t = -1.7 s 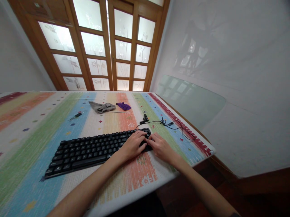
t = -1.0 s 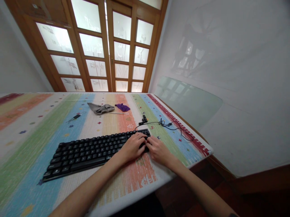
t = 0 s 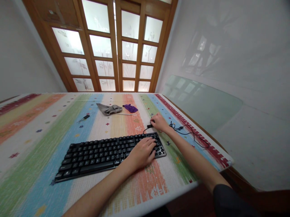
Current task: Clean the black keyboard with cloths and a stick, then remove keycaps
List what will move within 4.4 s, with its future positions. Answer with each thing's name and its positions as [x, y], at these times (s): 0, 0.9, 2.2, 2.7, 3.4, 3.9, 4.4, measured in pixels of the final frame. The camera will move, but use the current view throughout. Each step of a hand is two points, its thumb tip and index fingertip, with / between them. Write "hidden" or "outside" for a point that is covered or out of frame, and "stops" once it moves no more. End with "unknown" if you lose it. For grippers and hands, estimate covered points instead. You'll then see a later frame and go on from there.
small black keycap: hidden [151, 121] [159, 146] hidden hidden hidden hidden
small black keycap: hidden hidden [150, 126] [150, 126] [150, 126] [149, 125] [155, 128]
right hand: [151, 122]/[150, 123] [150, 122]/[149, 120] [161, 148]/[159, 150] [160, 154]/[157, 154] [157, 132]/[155, 132] [151, 126]/[148, 127] [156, 130]/[157, 127]

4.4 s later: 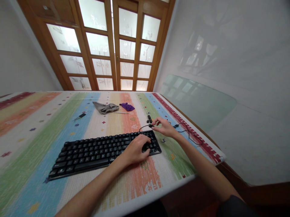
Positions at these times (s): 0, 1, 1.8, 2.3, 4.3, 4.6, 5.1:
small black keycap: [151, 126] [150, 149] [150, 149] [150, 149] hidden hidden hidden
small black keycap: [148, 121] [148, 121] [148, 121] [148, 121] [148, 120] [154, 129] [156, 148]
left hand: [148, 150]/[152, 145] [148, 154]/[147, 152] [148, 153]/[148, 152] [149, 153]/[149, 151] [151, 154]/[152, 153] [150, 155]/[152, 150] [152, 156]/[155, 150]
right hand: [152, 128]/[153, 125] [152, 151]/[151, 154] [153, 151]/[151, 155] [153, 150]/[150, 154] [148, 122]/[146, 121] [155, 131]/[153, 130] [158, 152]/[156, 151]

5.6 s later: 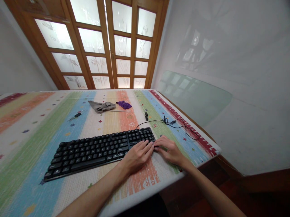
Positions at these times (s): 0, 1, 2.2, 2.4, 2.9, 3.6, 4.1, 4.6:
left hand: [150, 153]/[154, 148] [150, 154]/[154, 148] [150, 154]/[153, 149] [151, 154]/[153, 150] [151, 154]/[154, 149] [150, 154]/[154, 150] [152, 156]/[153, 153] [151, 155]/[152, 155]

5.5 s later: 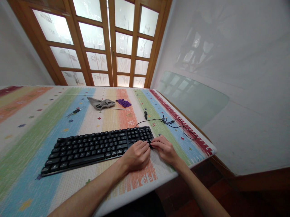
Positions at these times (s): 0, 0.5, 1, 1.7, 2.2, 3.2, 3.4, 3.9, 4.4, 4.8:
long black keycap: [146, 116] [146, 116] [146, 116] [146, 116] [146, 115] [155, 141] [154, 141] [153, 141] [153, 141] hidden
left hand: [149, 154]/[152, 153] [150, 154]/[151, 152] [149, 153]/[152, 151] [153, 154]/[153, 144] [154, 161]/[153, 144] [154, 159]/[153, 144] [153, 159]/[153, 144] [152, 158]/[153, 144] [152, 157]/[155, 145] [153, 157]/[157, 146]
right hand: [155, 145]/[150, 146] [156, 148]/[150, 147] [161, 143]/[155, 144] [146, 119]/[146, 119] [148, 119]/[146, 115] [156, 141]/[155, 140] stops

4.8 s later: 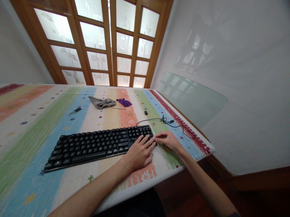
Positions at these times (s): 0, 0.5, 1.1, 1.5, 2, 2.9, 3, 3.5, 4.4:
long black keycap: [146, 112] [146, 112] [146, 112] [148, 112] [154, 128] [153, 133] [153, 133] [153, 133] hidden
left hand: [153, 155]/[157, 145] [153, 155]/[156, 143] [154, 155]/[156, 143] [154, 155]/[156, 143] [154, 155]/[156, 143] [151, 154]/[154, 145] [151, 154]/[154, 145] [152, 156]/[156, 147] [153, 158]/[154, 154]
right hand: [155, 140]/[154, 139] [152, 126]/[152, 128] [145, 116]/[143, 112] [145, 116]/[145, 113] [154, 133]/[152, 127] [151, 137]/[151, 132] [152, 137]/[151, 133] [152, 135]/[152, 132] [151, 129]/[152, 130]

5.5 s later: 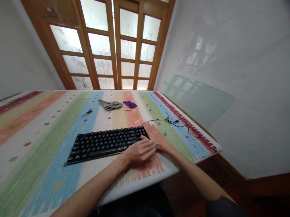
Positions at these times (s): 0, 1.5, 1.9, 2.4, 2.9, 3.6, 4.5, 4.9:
black keyboard: [112, 142] [115, 142] [117, 142] [117, 142] [117, 142] [115, 143] [119, 143] [121, 143]
left hand: [153, 154]/[155, 151] [114, 141]/[110, 130] [114, 140]/[111, 130] [114, 139]/[111, 130] [111, 141]/[110, 130] [83, 126]/[92, 130] [85, 127]/[95, 133] [83, 129]/[88, 134]

